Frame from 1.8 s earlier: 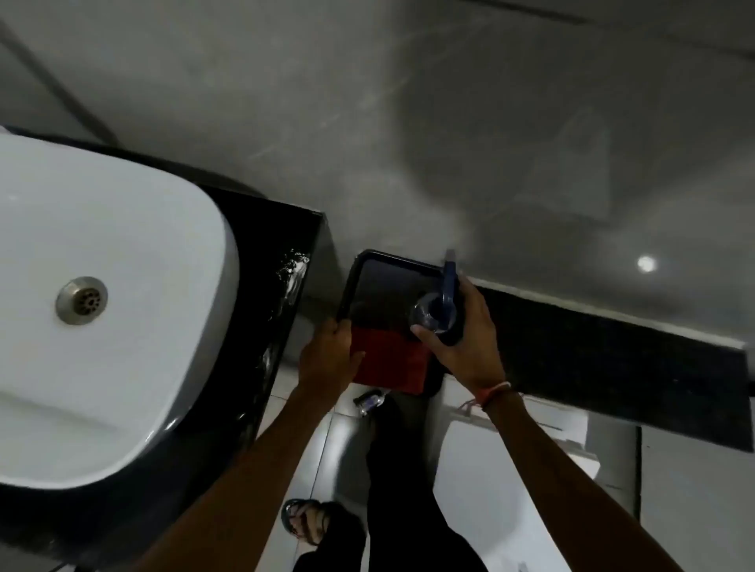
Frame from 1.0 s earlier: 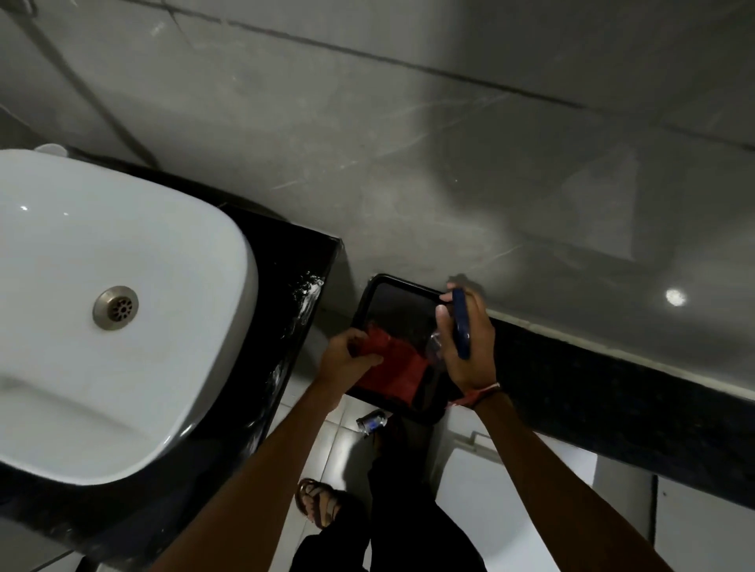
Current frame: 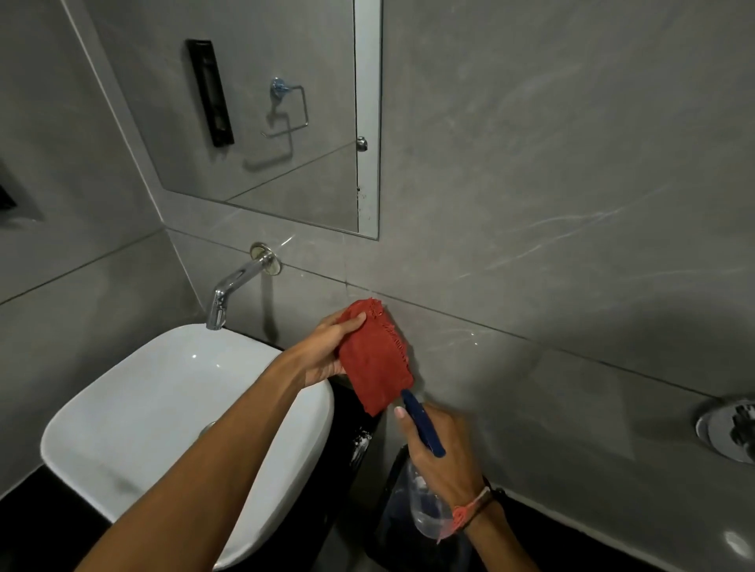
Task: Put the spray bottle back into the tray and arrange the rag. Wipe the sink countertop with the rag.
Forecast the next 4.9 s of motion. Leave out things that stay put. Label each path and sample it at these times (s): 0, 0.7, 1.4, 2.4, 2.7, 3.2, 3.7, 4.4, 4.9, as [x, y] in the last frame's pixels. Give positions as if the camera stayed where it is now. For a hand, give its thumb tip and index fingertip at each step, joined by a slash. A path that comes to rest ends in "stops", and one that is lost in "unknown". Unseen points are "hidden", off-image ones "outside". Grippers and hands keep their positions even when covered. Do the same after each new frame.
red rag: [375, 355] [393, 401] [389, 405] [404, 393] [406, 434] [357, 406] [352, 432] [359, 432] [338, 468]
clear spray bottle with blue trigger head: [428, 478] [475, 496] [478, 495] [471, 486] stops
left hand: [369, 316]/[376, 312] [393, 376]/[391, 370] [396, 400]/[394, 378] [403, 367]/[389, 352] [349, 389]/[326, 363] [220, 523]/[217, 490] [204, 530]/[216, 490] [206, 524]/[214, 491] [206, 517]/[218, 486]
right hand: [398, 406]/[416, 444] [471, 452]/[480, 465] [459, 465]/[480, 454] [404, 387]/[397, 363] [412, 424]/[409, 400] [346, 429]/[345, 404] [352, 426]/[345, 408] [362, 424]/[355, 404] [333, 480]/[332, 460]

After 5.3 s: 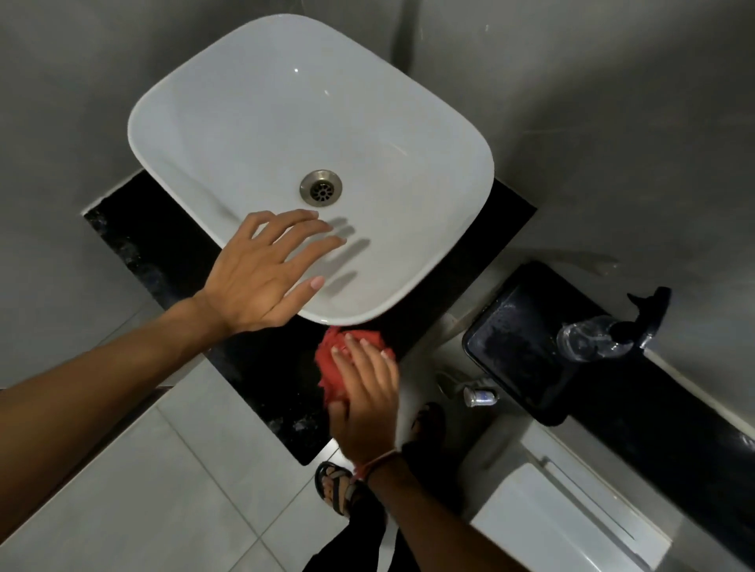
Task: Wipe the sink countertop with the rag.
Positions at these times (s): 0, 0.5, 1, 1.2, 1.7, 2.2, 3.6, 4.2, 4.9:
red rag: [349, 368] [331, 397] [306, 409] [306, 405] [264, 367] [131, 235] [131, 237] [197, 339] [306, 376]
left hand: [321, 270]/[331, 238] [204, 351]/[199, 294] [333, 448]/[308, 401] [358, 412]/[326, 374] [278, 375]/[287, 335] [139, 231]/[147, 203] [142, 232]/[140, 202] [209, 328]/[179, 302] [359, 367]/[327, 337]
right hand: [339, 388]/[336, 349] [324, 406]/[320, 369] [298, 315]/[287, 290] [294, 283]/[292, 250] [276, 327]/[272, 269] [278, 339]/[268, 251] [273, 340]/[267, 253] [268, 349]/[260, 262] [265, 341]/[251, 254]

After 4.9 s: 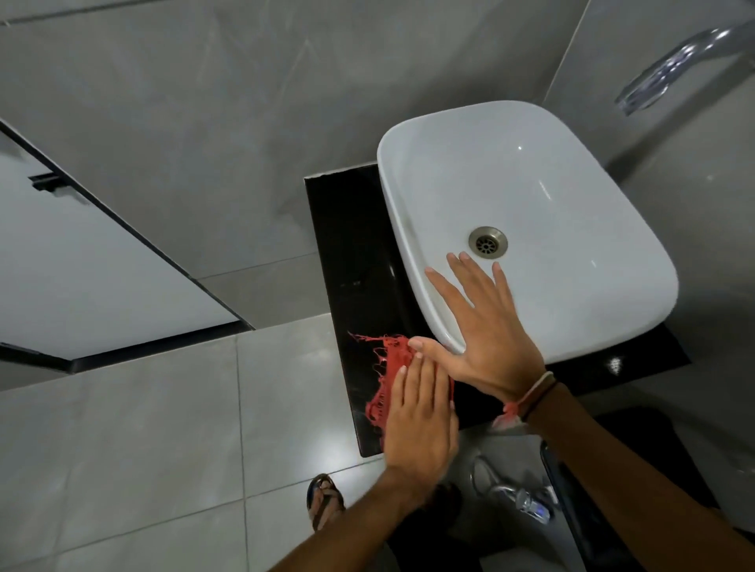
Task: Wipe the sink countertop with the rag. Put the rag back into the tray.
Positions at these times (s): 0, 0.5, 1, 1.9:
red rag: [401, 383] [428, 404] [402, 391] [585, 501]
left hand: [450, 403]/[434, 362] [433, 370]/[434, 338] [379, 374]/[363, 360] [541, 493]/[552, 474]
right hand: [413, 337]/[432, 267] [470, 432]/[492, 434] [425, 400]/[447, 394] [604, 520]/[620, 515]

